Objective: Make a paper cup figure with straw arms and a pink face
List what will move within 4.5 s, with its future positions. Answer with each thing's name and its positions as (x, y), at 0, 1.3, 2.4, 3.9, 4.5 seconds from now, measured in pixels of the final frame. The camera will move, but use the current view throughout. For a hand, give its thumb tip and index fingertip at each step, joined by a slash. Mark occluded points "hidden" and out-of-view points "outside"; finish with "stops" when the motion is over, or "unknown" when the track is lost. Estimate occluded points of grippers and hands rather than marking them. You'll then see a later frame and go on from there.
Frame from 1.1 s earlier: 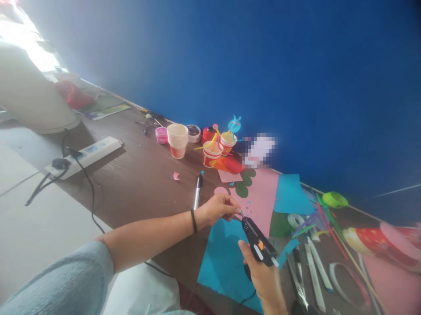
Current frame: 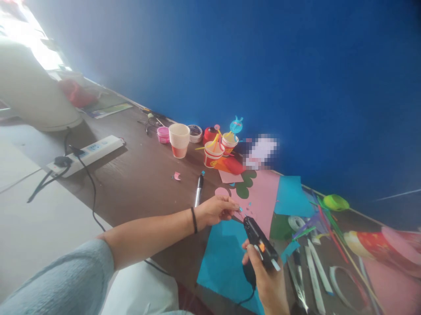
black hot glue gun: (260, 244) (259, 245) (260, 247) (271, 256) (208, 242)
small blue paper ear: (240, 210) (243, 213) (242, 212) (236, 201) (206, 175)
left hand: (241, 208)/(236, 207) (245, 213)/(239, 212) (244, 212)/(238, 211) (236, 200)/(232, 199) (208, 173)/(205, 169)
right hand: (251, 244)/(246, 251) (244, 243)/(246, 252) (244, 246)/(249, 256) (253, 251)/(254, 249) (207, 242)/(209, 231)

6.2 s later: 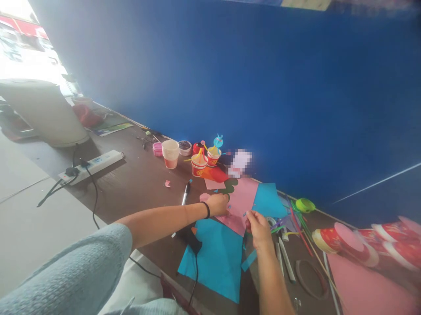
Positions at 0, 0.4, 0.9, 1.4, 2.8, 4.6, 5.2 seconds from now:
left hand: (229, 216)/(227, 204) (228, 217)/(230, 208) (238, 219)/(231, 218) (238, 223)/(229, 220) (243, 220)/(235, 219) (209, 202)/(209, 199) (223, 208)/(225, 203)

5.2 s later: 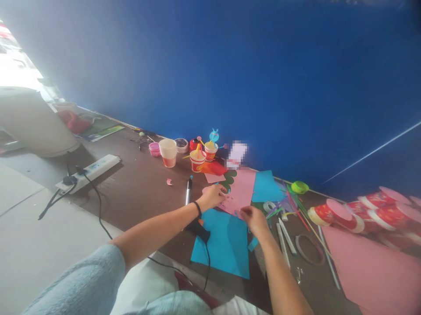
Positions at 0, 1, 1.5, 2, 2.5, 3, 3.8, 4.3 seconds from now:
black hot glue gun: (198, 228) (198, 228) (198, 228) (198, 228) (198, 228) (198, 228) (191, 226) (214, 227)
pink paper circle with drawn face: (239, 213) (232, 210) (233, 215) (239, 219) (240, 223) (227, 221) (223, 220) (223, 220)
small blue paper ear: hidden hidden hidden (234, 219) (235, 220) (222, 207) (180, 204) (192, 206)
left hand: (226, 198)/(227, 194) (224, 204)/(227, 197) (230, 210)/(233, 207) (235, 216)/(234, 222) (233, 218)/(234, 223) (220, 206)/(221, 211) (178, 203)/(180, 207) (191, 205)/(193, 210)
right hand: (241, 210)/(241, 211) (240, 215)/(240, 218) (240, 218)/(240, 218) (242, 219)/(242, 220) (240, 223)/(240, 222) (228, 235)/(222, 224) (199, 236)/(203, 223) (220, 235)/(215, 230)

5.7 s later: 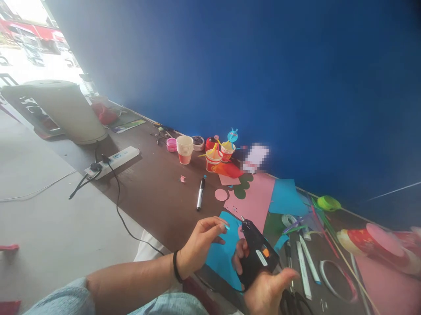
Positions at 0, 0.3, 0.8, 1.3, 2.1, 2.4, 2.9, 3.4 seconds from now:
black hot glue gun: (258, 249) (259, 253) (261, 253) (253, 255) (250, 252) (250, 252) (248, 253) (222, 235)
small blue paper ear: (227, 227) (227, 223) (227, 221) (225, 218) (228, 222) (228, 222) (228, 222) (180, 177)
left hand: (224, 226)/(226, 234) (224, 221)/(225, 229) (224, 219)/(225, 226) (226, 216)/(227, 221) (230, 221)/(229, 226) (228, 221)/(228, 226) (228, 221)/(228, 227) (179, 178)/(182, 179)
right hand: (297, 273)/(244, 253) (301, 276)/(247, 253) (295, 268)/(248, 256) (243, 258)/(237, 262) (242, 254)/(236, 263) (242, 255)/(237, 263) (240, 262)/(234, 258) (216, 244)/(218, 231)

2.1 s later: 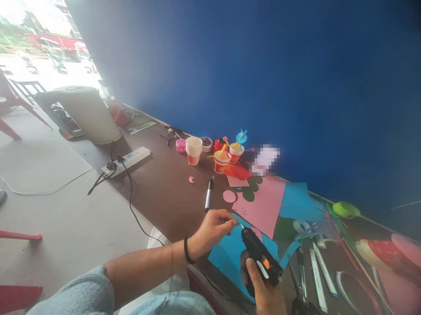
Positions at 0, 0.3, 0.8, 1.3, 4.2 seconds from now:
black hot glue gun: (261, 255) (261, 255) (258, 256) (230, 236) (204, 198)
small blue paper ear: (237, 223) (237, 223) (237, 223) (190, 177) (244, 214)
left hand: (239, 222)/(239, 227) (237, 222)/(238, 227) (237, 223)/(237, 228) (189, 178)/(192, 179) (243, 214)/(242, 218)
right hand: (252, 256)/(245, 265) (252, 257)/(247, 265) (250, 264)/(243, 260) (225, 245)/(227, 232) (253, 233)/(255, 235)

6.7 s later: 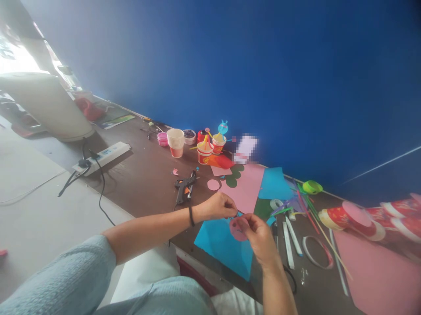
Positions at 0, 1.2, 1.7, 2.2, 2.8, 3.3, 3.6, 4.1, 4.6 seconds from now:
pink paper circle with drawn face: (239, 228) (236, 219) (234, 215) (237, 206) (236, 210) (234, 211) (234, 211) (239, 202) (237, 201)
small blue paper ear: hidden (245, 210) (241, 206) (244, 199) (243, 199) (240, 200) (242, 200) stops
small blue paper ear: (239, 214) (237, 206) (233, 203) (237, 195) (236, 197) (234, 198) (235, 198) (239, 194) (236, 194)
left hand: (233, 213)/(236, 218) (237, 215)/(233, 203) (232, 212)/(230, 201) (235, 209)/(232, 209) (234, 202)/(232, 212) (233, 203)/(233, 211) (231, 201)/(233, 209) (201, 200)/(202, 194) (179, 204)/(177, 189)
right hand: (239, 219)/(238, 222) (240, 212)/(240, 212) (234, 215)/(231, 211) (237, 208)/(233, 209) (237, 211)/(235, 218) (238, 212)/(236, 218) (241, 211)/(236, 218) (244, 203)/(245, 204) (188, 203)/(190, 196)

